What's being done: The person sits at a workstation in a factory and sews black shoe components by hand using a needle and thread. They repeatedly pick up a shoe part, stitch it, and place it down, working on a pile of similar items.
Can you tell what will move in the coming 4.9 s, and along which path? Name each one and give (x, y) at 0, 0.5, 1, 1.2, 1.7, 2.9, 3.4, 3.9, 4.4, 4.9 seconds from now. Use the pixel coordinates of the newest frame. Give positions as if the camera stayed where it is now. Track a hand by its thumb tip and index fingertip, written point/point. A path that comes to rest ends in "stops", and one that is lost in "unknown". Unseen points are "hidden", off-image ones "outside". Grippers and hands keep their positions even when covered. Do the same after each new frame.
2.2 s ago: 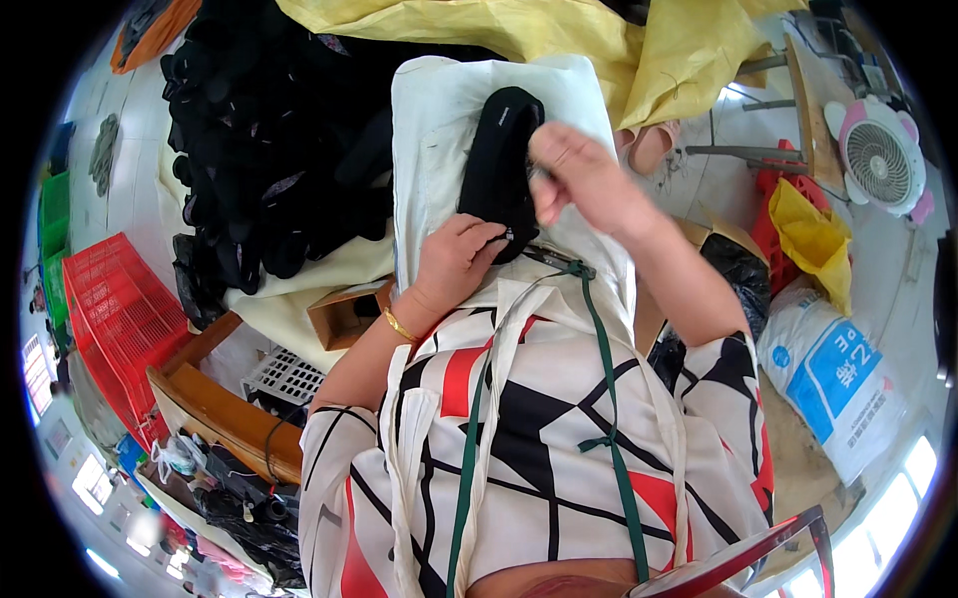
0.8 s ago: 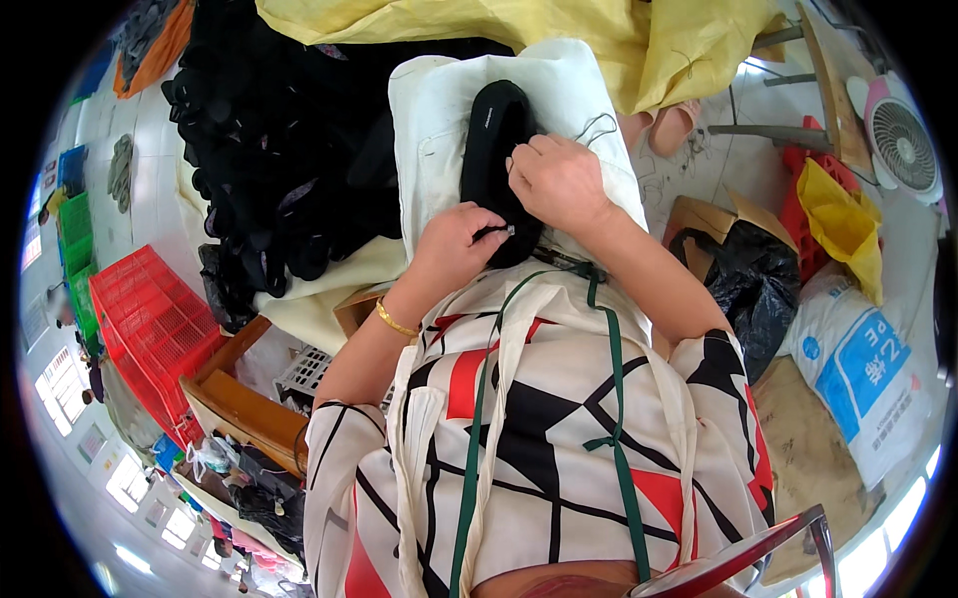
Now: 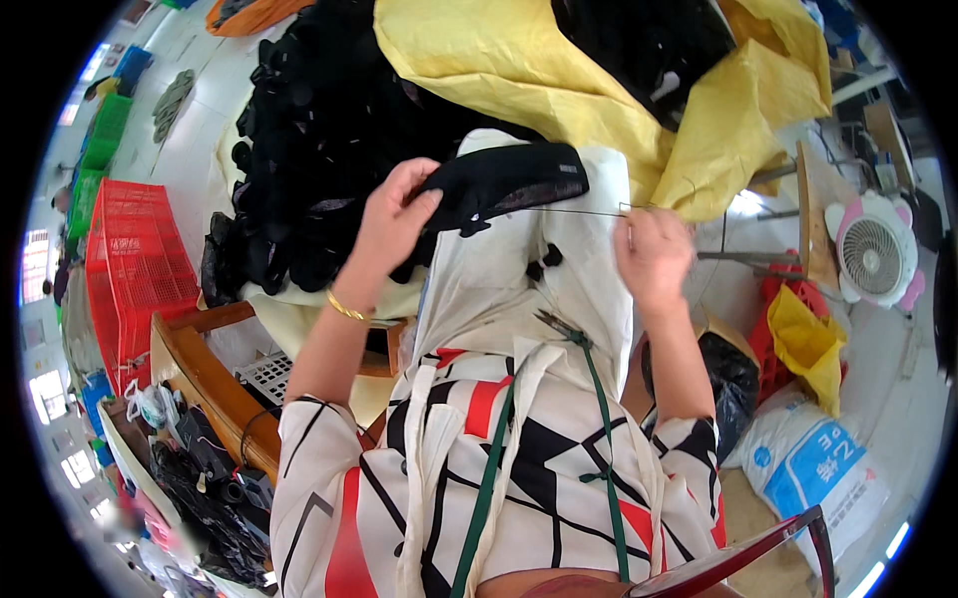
black fabric shoe with bow: (498, 182) (506, 238) (503, 244) (506, 246) (509, 251) (507, 243) (502, 251) (510, 241) stops
needle with black thread: (623, 214) (628, 240) (498, 186) (510, 188) hidden hidden hidden (539, 220) (538, 202) (537, 184)
left hand: (437, 193)/(442, 173) (466, 154)/(460, 160) (482, 231)/(471, 218) (486, 229)/(476, 218) (495, 226)/(485, 222) (485, 211)/(477, 223) (478, 207)/(471, 224) (477, 206)/(472, 221) (492, 209)/(489, 221) (494, 204)/(489, 216)
right hand: (626, 218)/(632, 224) (633, 244)/(637, 241) (498, 221)/(497, 207) (505, 227)/(502, 212) (509, 221)/(511, 214) (539, 228)/(554, 232) (508, 238)/(520, 225) (534, 230)/(547, 224) (532, 224)/(542, 219) (564, 158)/(552, 169)

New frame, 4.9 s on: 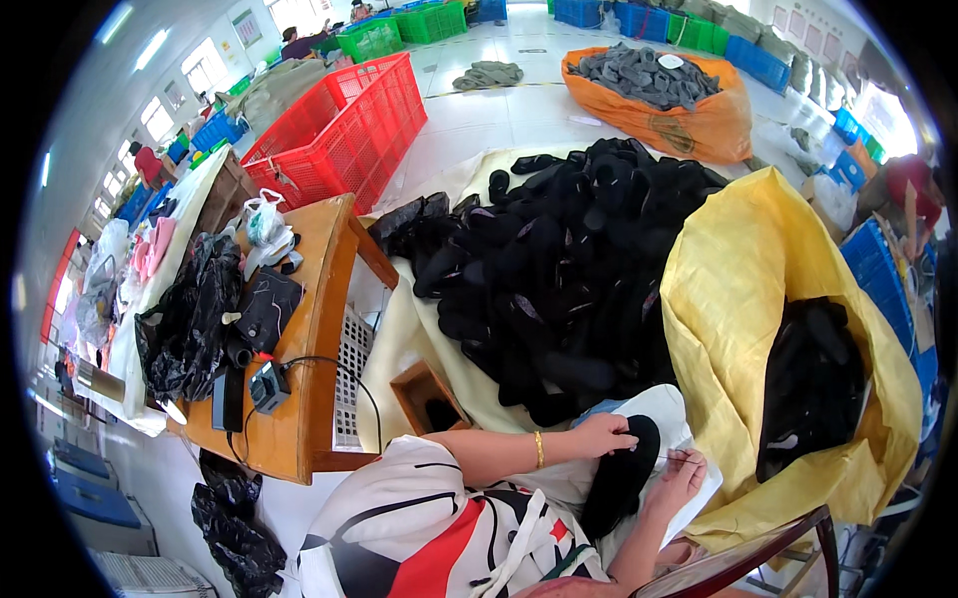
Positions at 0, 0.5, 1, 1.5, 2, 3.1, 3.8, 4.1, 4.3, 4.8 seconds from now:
needle with black thread: (671, 457) (661, 471) (659, 472) (662, 515) (664, 553) (623, 458) stops
right hand: (699, 457)/(688, 457) (683, 466)/(674, 481) (683, 473)/(672, 484) (644, 550)/(644, 555) (655, 558)/(677, 549) (622, 471)/(623, 469) (616, 465)/(619, 463) (624, 473)/(627, 464) stops

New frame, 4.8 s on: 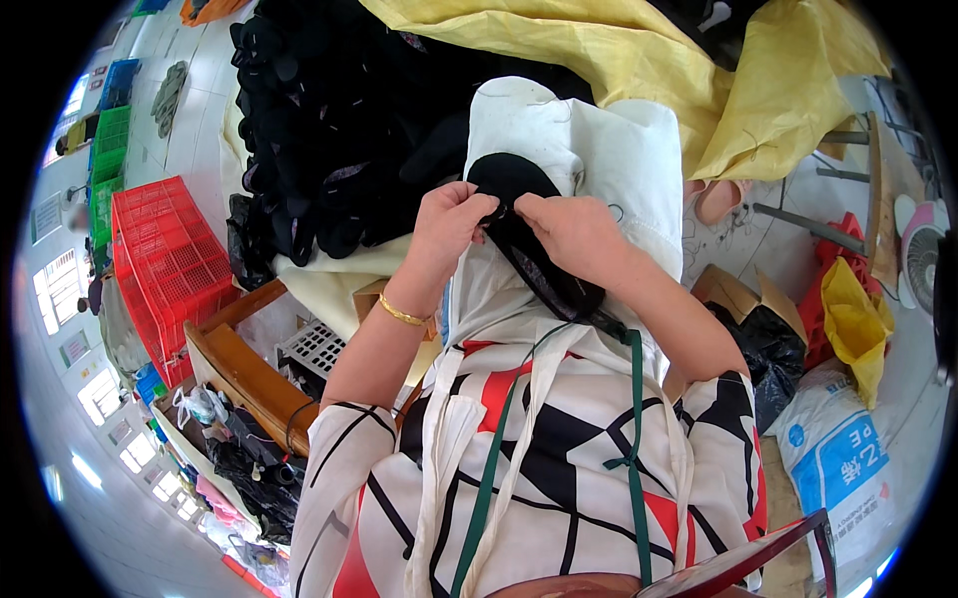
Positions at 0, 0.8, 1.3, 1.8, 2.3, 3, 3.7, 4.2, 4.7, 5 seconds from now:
black fabric shoe with bow: (522, 242) (526, 248) (546, 240) (545, 231) (546, 234) (547, 250) (535, 288) (541, 284) (531, 288) (529, 288)
needle with black thread: (509, 208) (499, 192) (697, 171) (825, 179) (573, 189) (524, 161) (639, 251) (690, 267) (573, 240) (564, 238)
left hand: (493, 197)/(490, 206) (498, 198)/(500, 204) (513, 193)/(512, 203) (508, 189)/(504, 202) (507, 196)/(492, 180) (522, 203)/(517, 174) (556, 242)/(572, 222) (566, 257)/(551, 258) (558, 247)/(547, 247) (556, 237)/(550, 239)
right hand: (536, 222)/(535, 215) (521, 200)/(522, 194) (520, 137)/(525, 156) (856, 201)/(857, 215) (596, 202)/(578, 184) (549, 154)/(548, 185) (641, 242)/(642, 236) (691, 278)/(693, 267) (588, 243)/(592, 243) (574, 244)/(577, 242)

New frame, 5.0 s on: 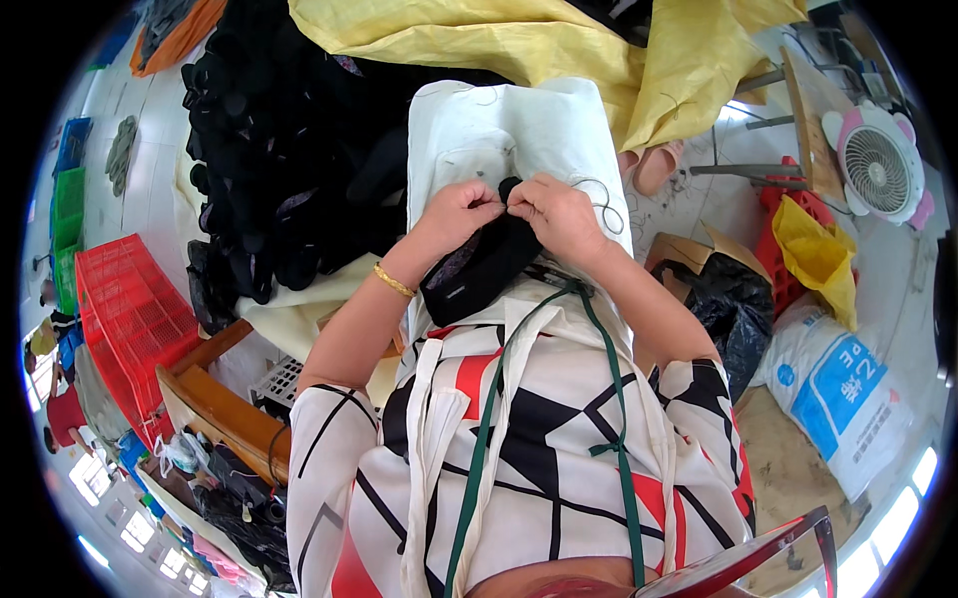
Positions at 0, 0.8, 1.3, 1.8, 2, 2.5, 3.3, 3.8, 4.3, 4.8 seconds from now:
black fabric shoe with bow: (482, 262) (495, 250) (497, 251) (494, 250) (496, 254) (496, 256) (492, 259) (489, 261) (505, 248) (497, 245)
needle with black thread: (506, 205) (719, 229) (734, 235) (595, 205) (558, 217) (523, 209) (512, 200) (504, 199) (755, 187) (749, 189)
left hand: (499, 208)/(494, 212) (499, 206)/(486, 213) (512, 207)/(498, 188) (506, 194)/(499, 177) (518, 211)/(506, 225) (499, 199)/(500, 205) (504, 207)/(502, 214) (502, 213)/(500, 215) (511, 213)/(506, 214) (521, 207)/(510, 204)
right hand: (516, 209)/(518, 206) (744, 227)/(740, 233) (766, 236)/(763, 241) (617, 207)/(616, 195) (567, 225)/(571, 219) (543, 217)/(542, 209) (527, 208)/(531, 205) (523, 193)/(524, 193) (790, 197)/(785, 204) (794, 175)/(786, 183)

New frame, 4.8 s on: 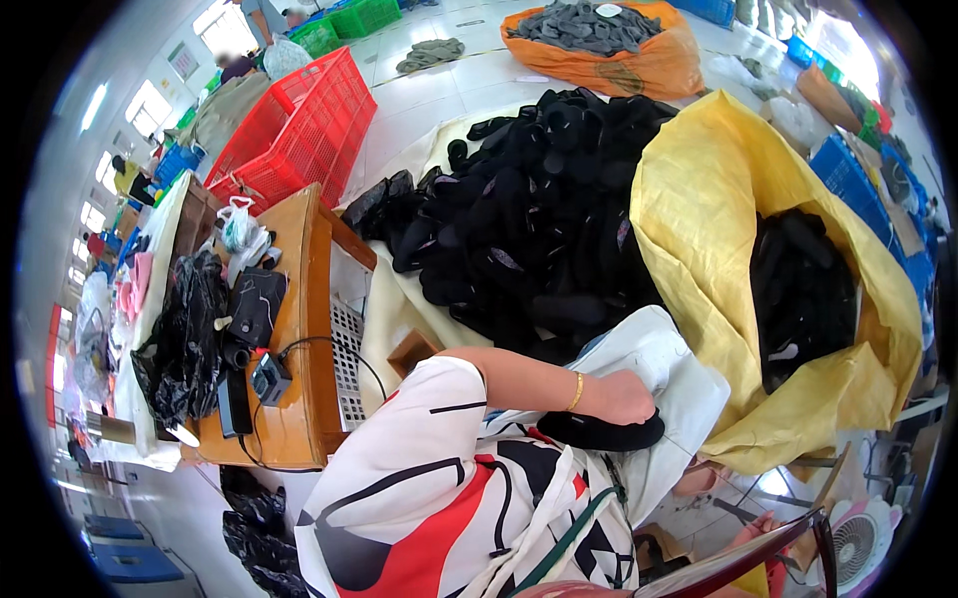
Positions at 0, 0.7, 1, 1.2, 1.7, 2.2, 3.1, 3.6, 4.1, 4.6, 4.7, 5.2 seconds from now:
black fabric shoe with bow: (602, 431) (599, 429) (593, 427) (589, 427) (598, 426) (598, 431) (594, 432) (599, 427) (599, 434) (627, 407) (615, 415) (612, 411)
needle with black thread: (754, 520) (750, 514) (658, 428) (652, 416) (681, 443) (681, 443) (681, 443) (681, 443) (652, 454) (722, 569) (711, 543) (653, 421)
thread snips on green ribbon: (606, 477) (606, 477) (606, 477) (606, 477) (612, 475) (643, 452) (637, 432) (603, 443) (601, 463) stops
left hand: (638, 425)/(633, 417) (640, 421)/(636, 416) (636, 418)/(633, 411) (636, 416)/(633, 410) (642, 410)/(635, 410) (644, 412)/(639, 414) (642, 412)/(633, 415) (648, 404)/(644, 407) (621, 434)/(609, 426) (606, 427)/(612, 423) (596, 427)/(603, 428) (602, 454)/(592, 438)
right hand: (788, 527)/(779, 530) (783, 507)/(782, 504) (654, 448)/(657, 445) (640, 442)/(646, 438) (596, 476)/(614, 479) (644, 458)/(632, 459) (640, 432)/(647, 441) (620, 444)/(633, 445) (657, 463)/(660, 462) (747, 567)/(746, 568) (736, 542)/(740, 537) (626, 438)/(641, 431)

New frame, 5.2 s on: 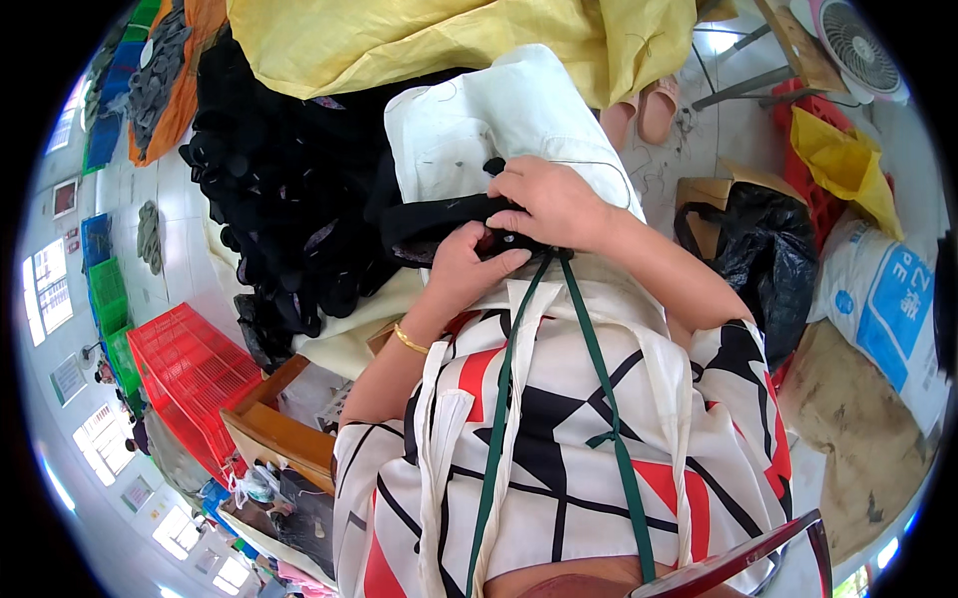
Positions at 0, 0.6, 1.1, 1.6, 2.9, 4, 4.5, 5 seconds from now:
needle with black thread: (501, 173) (534, 174) (541, 168) outside hidden hidden hidden hidden
small black fabric bow: (494, 166) (494, 166) (494, 166) (494, 166) (493, 203) (466, 209) (455, 216) (447, 220)
left hand: (515, 253)/(494, 252) (504, 237)/(482, 239) (490, 230)/(470, 230) (443, 201)/(440, 184) (494, 213)/(499, 212) (465, 223)/(473, 213) (456, 230)/(464, 217) (447, 232)/(454, 222)
right hand: (501, 223)/(503, 197) (509, 205)/(520, 202) (516, 196)/(529, 189) (511, 5)/(506, 26) (510, 191)/(521, 194) outside unknown

